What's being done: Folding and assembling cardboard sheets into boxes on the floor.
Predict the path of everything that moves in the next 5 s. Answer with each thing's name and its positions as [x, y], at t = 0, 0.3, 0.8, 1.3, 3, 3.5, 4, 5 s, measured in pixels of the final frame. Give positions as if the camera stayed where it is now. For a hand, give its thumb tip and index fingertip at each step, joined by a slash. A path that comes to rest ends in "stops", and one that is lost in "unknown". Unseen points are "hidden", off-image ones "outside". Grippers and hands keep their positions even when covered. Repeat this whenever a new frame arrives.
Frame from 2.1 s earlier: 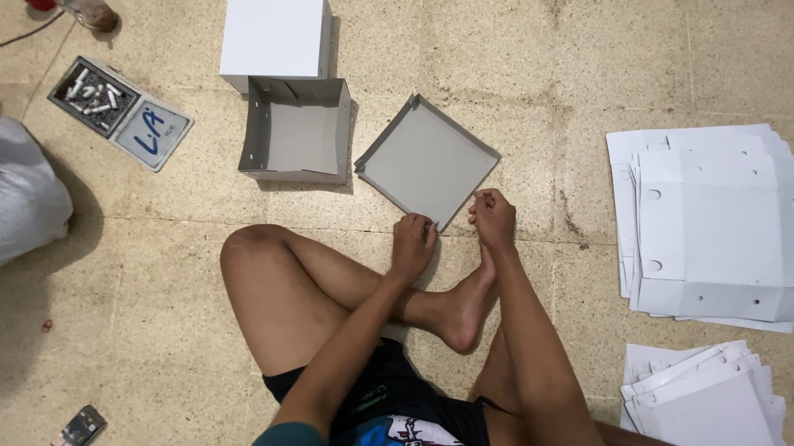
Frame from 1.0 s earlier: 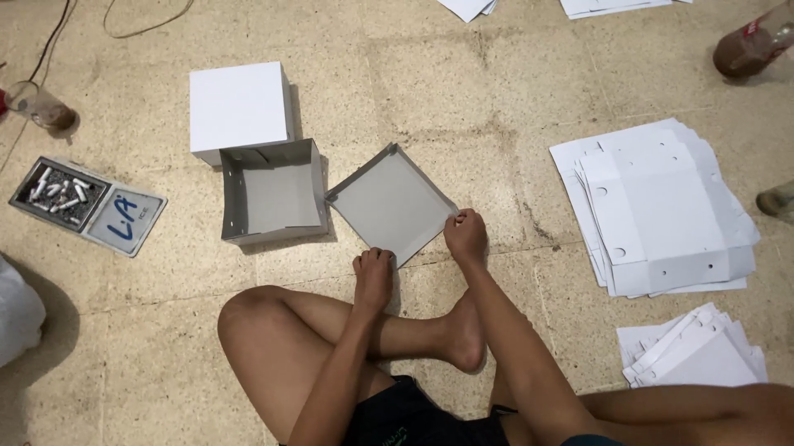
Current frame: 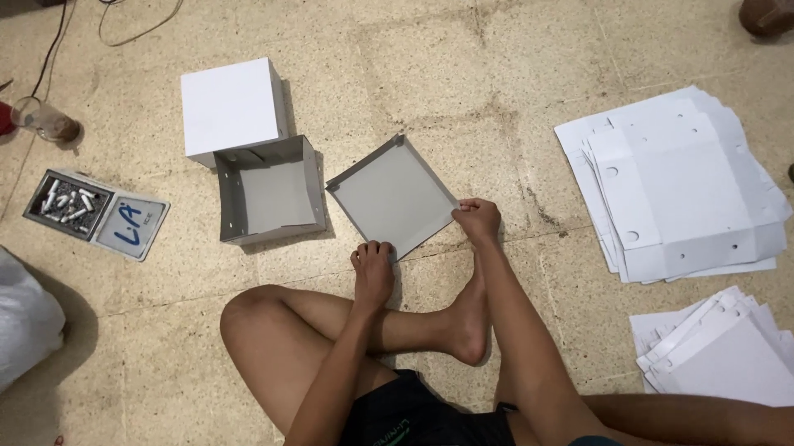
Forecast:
shallow grey and white cardboard lid: [393, 197] [395, 197] [385, 198] [394, 199] [445, 213] stops
left hand: [384, 264]/[391, 253] [385, 263]/[391, 252] [373, 254]/[361, 233] [364, 249]/[357, 236] [276, 257]/[284, 238] [303, 342]/[304, 331] outside [428, 279]/[433, 276]
right hand: [455, 215]/[459, 207] [452, 216]/[456, 211] [441, 218]/[448, 207] [436, 209]/[447, 209] unknown

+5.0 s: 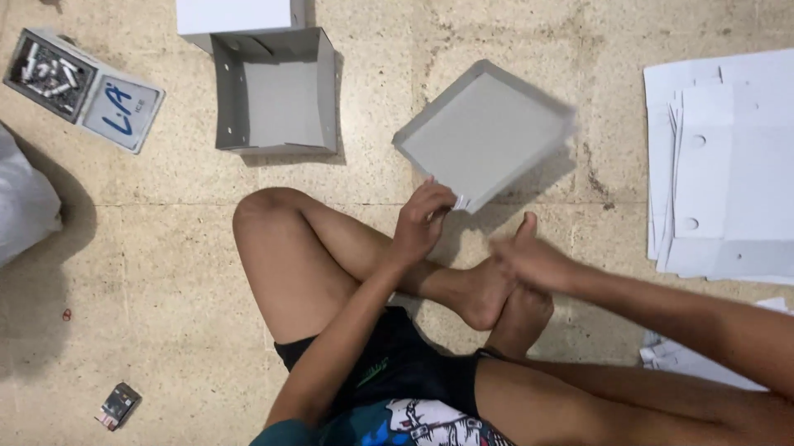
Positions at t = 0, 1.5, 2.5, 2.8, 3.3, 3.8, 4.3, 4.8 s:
shallow grey and white cardboard lid: [483, 134] [473, 139] [452, 140] [442, 144] [426, 152] [426, 153] [432, 154] [453, 147]
left hand: [450, 206]/[457, 204] [497, 217]/[499, 205] [492, 219]/[494, 208] [494, 218]/[494, 209] [495, 221]/[491, 212] [490, 219]/[488, 211] stops
right hand: [492, 242]/[500, 264] [510, 204]/[507, 199] [502, 214]/[509, 205] [500, 215]/[506, 210] [497, 222]/[501, 218] [498, 224]/[496, 219] [504, 223]/[493, 205] [504, 227]/[500, 176]

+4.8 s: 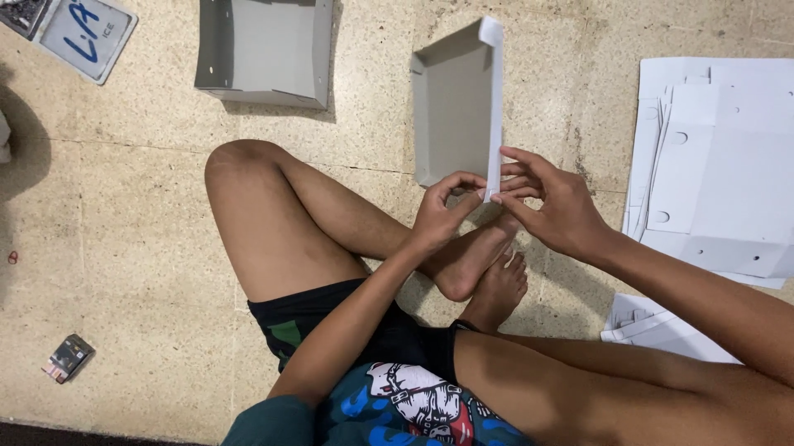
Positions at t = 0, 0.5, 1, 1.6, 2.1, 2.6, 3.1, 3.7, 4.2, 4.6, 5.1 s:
shallow grey and white cardboard lid: [457, 114] [462, 142] [472, 169] [456, 132] [448, 124] [444, 123] [443, 116] [417, 136] [406, 145] [412, 131] [412, 132]
left hand: [484, 195]/[487, 187] [477, 233]/[474, 227] [450, 254]/[448, 228] [498, 199]/[492, 173] [486, 180]/[492, 175] [478, 176]/[486, 174] [479, 175]/[482, 169] [480, 179]/[483, 176] [479, 174]/[477, 174] stops
right hand: [505, 200]/[507, 146] [496, 204]/[537, 119] [519, 169]/[529, 121] [493, 187]/[496, 167] [496, 187]/[503, 143] [493, 180]/[494, 144] [497, 172]/[502, 162] [492, 182]/[500, 156] [491, 178]/[489, 165] stops

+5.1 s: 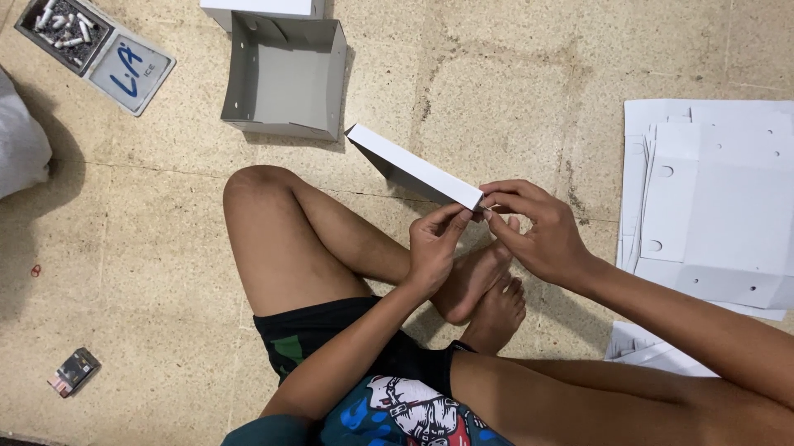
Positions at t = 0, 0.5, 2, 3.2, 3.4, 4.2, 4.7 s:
shallow grey and white cardboard lid: [417, 172] [417, 172] [408, 196] [410, 194] [412, 192] [417, 196] [443, 186]
left hand: [474, 209]/[478, 207] [473, 212]/[475, 209] [474, 216]/[474, 212] [471, 218]/[471, 217] [472, 219]/[472, 219] [465, 230]/[467, 223] [493, 240]/[495, 228]
right hand: [490, 212]/[483, 204] [489, 215]/[479, 211] [489, 215]/[487, 211] [491, 218]/[479, 209] [488, 217]/[480, 194] [489, 231]/[477, 215] [501, 230]/[506, 221]

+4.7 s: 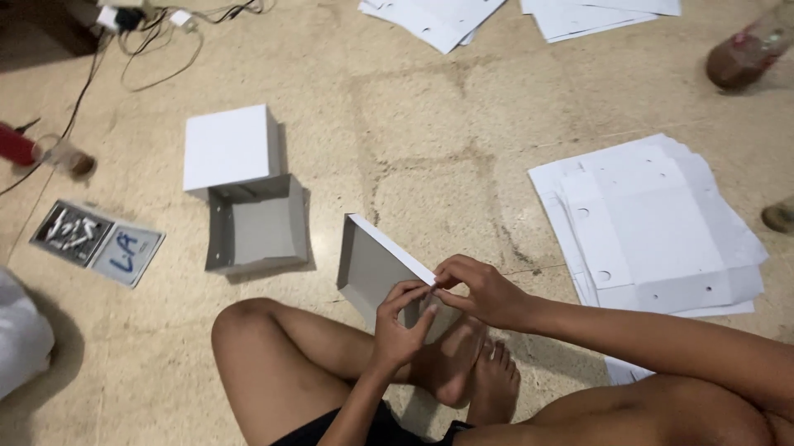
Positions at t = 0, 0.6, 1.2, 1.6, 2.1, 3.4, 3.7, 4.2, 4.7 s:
shallow grey and white cardboard lid: [385, 270] [393, 234] [381, 226] [384, 228] [384, 225] [384, 229] [379, 226] [397, 246] [379, 263]
left hand: [437, 304]/[436, 293] [418, 283]/[423, 282] [340, 280]/[346, 271] [344, 276]/[348, 276] [349, 275]/[350, 272] [356, 276]/[363, 264] [355, 277]/[358, 252] [401, 303]/[393, 275] [423, 304]/[421, 301]
right hand: [438, 293]/[440, 285] [467, 315]/[464, 296] [496, 297]/[486, 290] [433, 289]/[426, 265] [425, 269]/[424, 267] [437, 228]/[439, 225] [433, 226]/[439, 220] [451, 263]/[453, 270] [422, 287]/[429, 306]

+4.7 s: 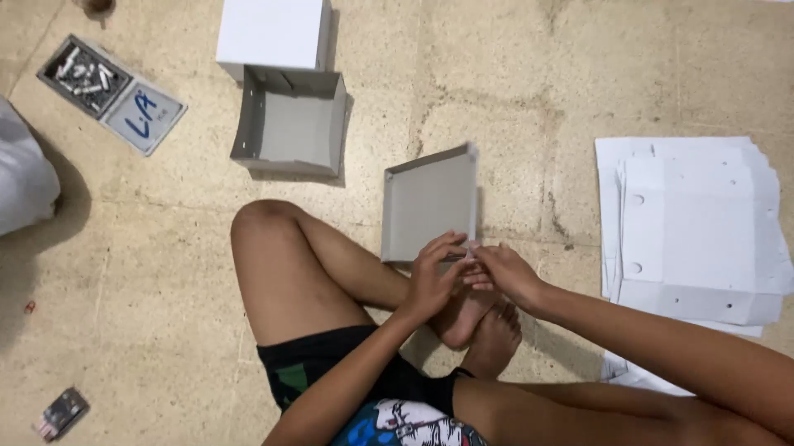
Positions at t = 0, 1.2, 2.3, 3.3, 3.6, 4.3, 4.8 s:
right hand: [472, 243]/[469, 263] [485, 260]/[483, 260] [479, 261]/[476, 259] [477, 264]/[474, 256] [478, 263]/[474, 259] [479, 268]/[481, 262] [470, 264]/[475, 258]

